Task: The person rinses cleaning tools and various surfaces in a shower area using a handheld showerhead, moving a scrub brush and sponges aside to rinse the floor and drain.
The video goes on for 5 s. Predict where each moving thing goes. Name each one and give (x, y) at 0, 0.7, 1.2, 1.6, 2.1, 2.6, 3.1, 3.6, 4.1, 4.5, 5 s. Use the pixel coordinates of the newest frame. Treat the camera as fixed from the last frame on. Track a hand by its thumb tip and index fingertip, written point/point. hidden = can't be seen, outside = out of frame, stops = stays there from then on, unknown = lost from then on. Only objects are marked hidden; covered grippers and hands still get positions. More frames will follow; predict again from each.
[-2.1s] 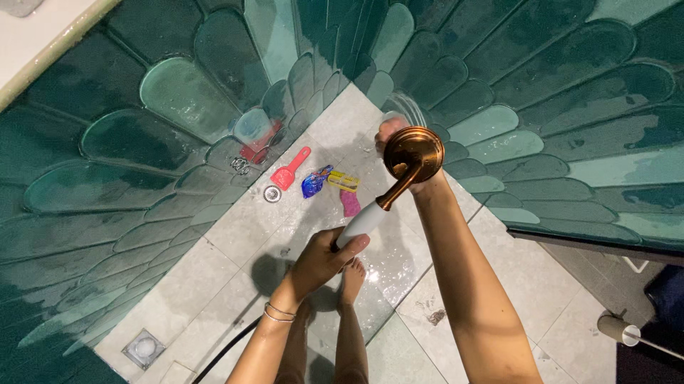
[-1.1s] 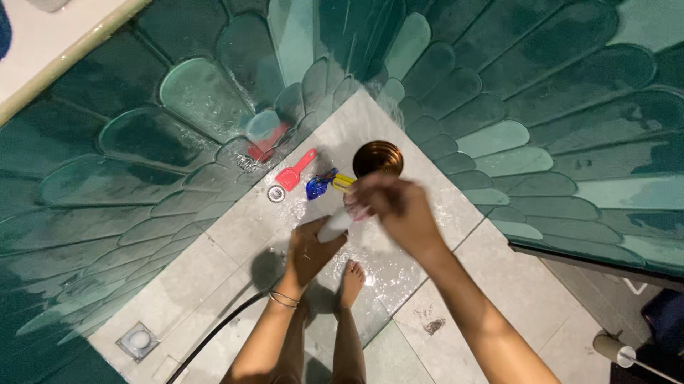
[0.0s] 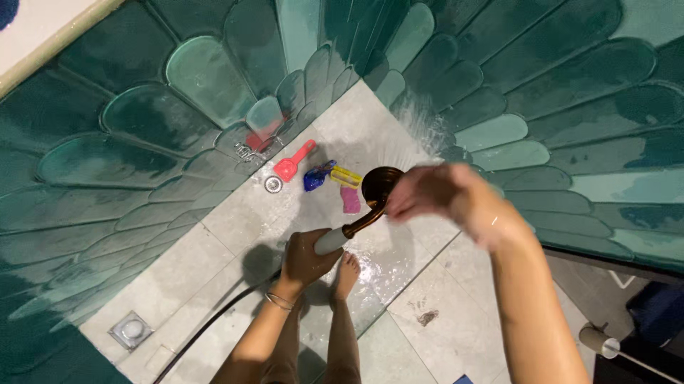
copper handheld showerhead with white handle and hose: (375, 209) (394, 228) (379, 216) (366, 173) (438, 190) (637, 211) (678, 284) outside (659, 254) (575, 214) (473, 212)
left hand: (340, 247)/(336, 236) (364, 268)/(352, 258) (354, 252)/(348, 240) (356, 219)/(346, 210) (373, 262)/(365, 248) (290, 322)/(281, 321) (286, 326)/(279, 326) (350, 286)/(336, 286) (482, 308)/(463, 302) (431, 328)/(414, 316) (410, 264)/(415, 260)
right hand: (440, 157)/(410, 184) (388, 183)/(376, 193) (411, 170)/(404, 172) (361, 209)/(362, 207) (408, 205)/(392, 217) (582, 222)/(569, 224) (615, 282)/(608, 288) outside/(671, 329) (597, 259)/(587, 276) (538, 228)/(536, 240) (457, 233)/(462, 251)

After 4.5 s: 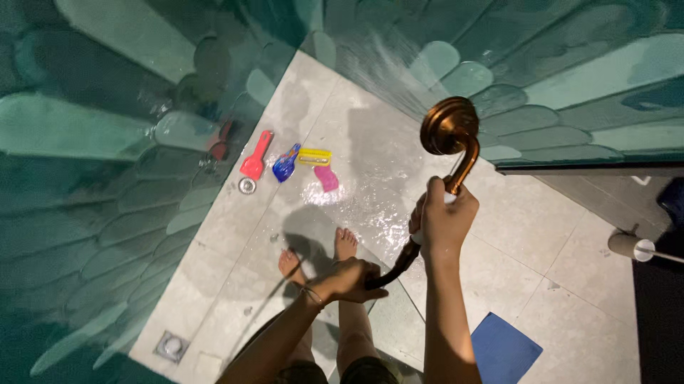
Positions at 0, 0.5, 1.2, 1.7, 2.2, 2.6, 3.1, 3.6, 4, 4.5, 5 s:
copper handheld showerhead with white handle and hose: (467, 150) (372, 177) (316, 170) (308, 174) (239, 236) (266, 208) (309, 199) (459, 156) (566, 170) (670, 202) (666, 204)
left hand: (384, 297)/(369, 288) (358, 237)/(364, 230) (274, 151)/(293, 139) (224, 146)/(229, 137) (159, 157)/(179, 151) (168, 156)/(183, 145) (239, 172)/(258, 164) (304, 149)/(317, 141) (367, 151)/(382, 148) (418, 119)/(434, 117) (419, 119)/(433, 119)
right hand: (435, 177)/(434, 191) (362, 203)/(370, 221) (303, 210)/(308, 227) (293, 228)/(296, 247) (245, 273)/(251, 285) (260, 252)/(267, 269) (290, 241)/(290, 259) (401, 192)/(390, 221) (495, 196)/(482, 220) (587, 209)/(572, 221) (598, 213)/(585, 225)

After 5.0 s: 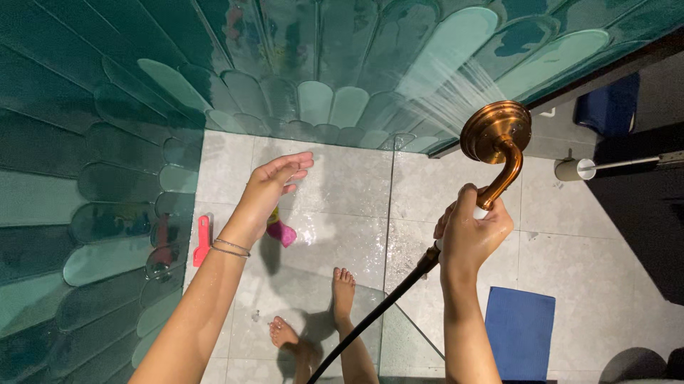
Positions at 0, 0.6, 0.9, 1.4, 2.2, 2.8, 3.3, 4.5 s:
copper handheld showerhead with white handle and hose: (510, 157) (531, 163) (576, 179) (644, 179) (323, 116) (135, 102) (199, 169) (187, 176)
left hand: (293, 165)/(310, 158) (296, 165)/(312, 159) (308, 151)/(325, 147) (364, 145)/(380, 145) (331, 130)/(347, 140) (135, 114)/(168, 136) (198, 186)/(214, 195) (191, 184)/(199, 195)
right hand: (468, 186)/(463, 202) (479, 184)/(475, 201) (512, 194)/(507, 213) (570, 196)/(558, 208) (310, 161)/(308, 174) (207, 129)/(198, 124) (172, 124)/(171, 139) (129, 136)/(132, 145)

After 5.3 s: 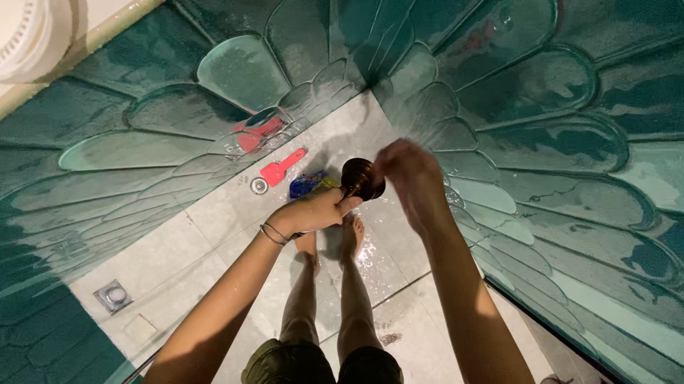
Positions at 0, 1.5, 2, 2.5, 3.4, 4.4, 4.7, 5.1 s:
copper handheld showerhead with white handle and hose: (358, 187) (368, 228) (369, 199) (372, 216) (358, 209) (371, 204) (372, 223) (368, 225)
left hand: (356, 204)/(339, 214) (368, 242)/(350, 248) (350, 239)/(361, 225) (369, 234)/(358, 241) (359, 234)/(350, 231) (350, 245)/(348, 232) (365, 251)/(357, 245) (359, 249)/(350, 248)
right hand: (390, 164)/(382, 170) (391, 171)/(388, 183) (374, 227)/(351, 229) (386, 167)/(379, 179) (384, 194)/(371, 202) (373, 230)/(360, 236) (392, 176)/(379, 181) (390, 173)/(382, 179)

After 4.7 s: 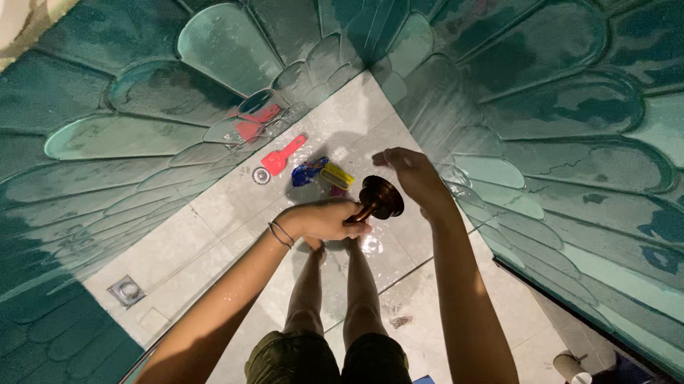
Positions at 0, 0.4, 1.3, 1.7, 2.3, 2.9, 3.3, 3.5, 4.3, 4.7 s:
copper handheld showerhead with white handle and hose: (373, 205) (369, 207) (349, 181) (330, 219) (323, 214) (331, 202) (337, 200) (378, 200) (548, 287) (507, 278)
left hand: (367, 233)/(359, 228) (361, 231)/(352, 231) (362, 180)/(348, 191) (344, 206)/(339, 222) (335, 201)/(333, 213) (344, 185)/(343, 196) (348, 184)/(344, 198) (349, 195)/(348, 200) (379, 348)/(376, 329) (367, 359)/(365, 345)
right hand: (392, 154)/(378, 160) (391, 152)/(383, 159) (323, 224)/(319, 219) (316, 232)/(310, 241) (312, 224)/(307, 233) (318, 210)/(314, 221) (324, 216)/(319, 224) (356, 219)/(348, 230) (505, 290)/(499, 296) (480, 291)/(478, 289)

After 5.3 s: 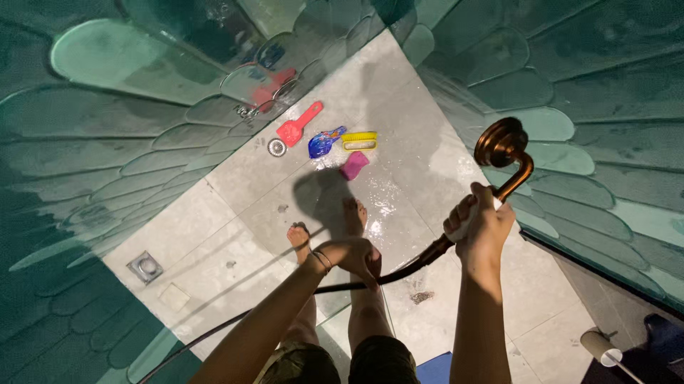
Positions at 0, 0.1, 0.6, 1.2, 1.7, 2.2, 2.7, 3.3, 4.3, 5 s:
copper handheld showerhead with white handle and hose: (518, 161) (510, 152) (412, 156) (250, 179) (174, 234) (160, 260) (161, 267) (157, 276) (184, 263) (145, 350)
left hand: (374, 291)/(364, 275) (370, 282)/(368, 272) (347, 225)/(346, 211) (207, 200)/(226, 189) (108, 225)/(119, 209) (88, 248)/(98, 236) (80, 276)/(86, 272) (99, 280)/(102, 282) (131, 242)/(133, 240) (120, 303)/(130, 296)
right hand: (474, 186)/(476, 198) (464, 181)/(467, 192) (381, 185)/(383, 201) (248, 217)/(256, 227) (186, 265)/(197, 269) (176, 288)/(194, 291) (187, 292)/(207, 291) (184, 298)/(197, 300) (208, 291)/(221, 294) (188, 354)/(194, 349)

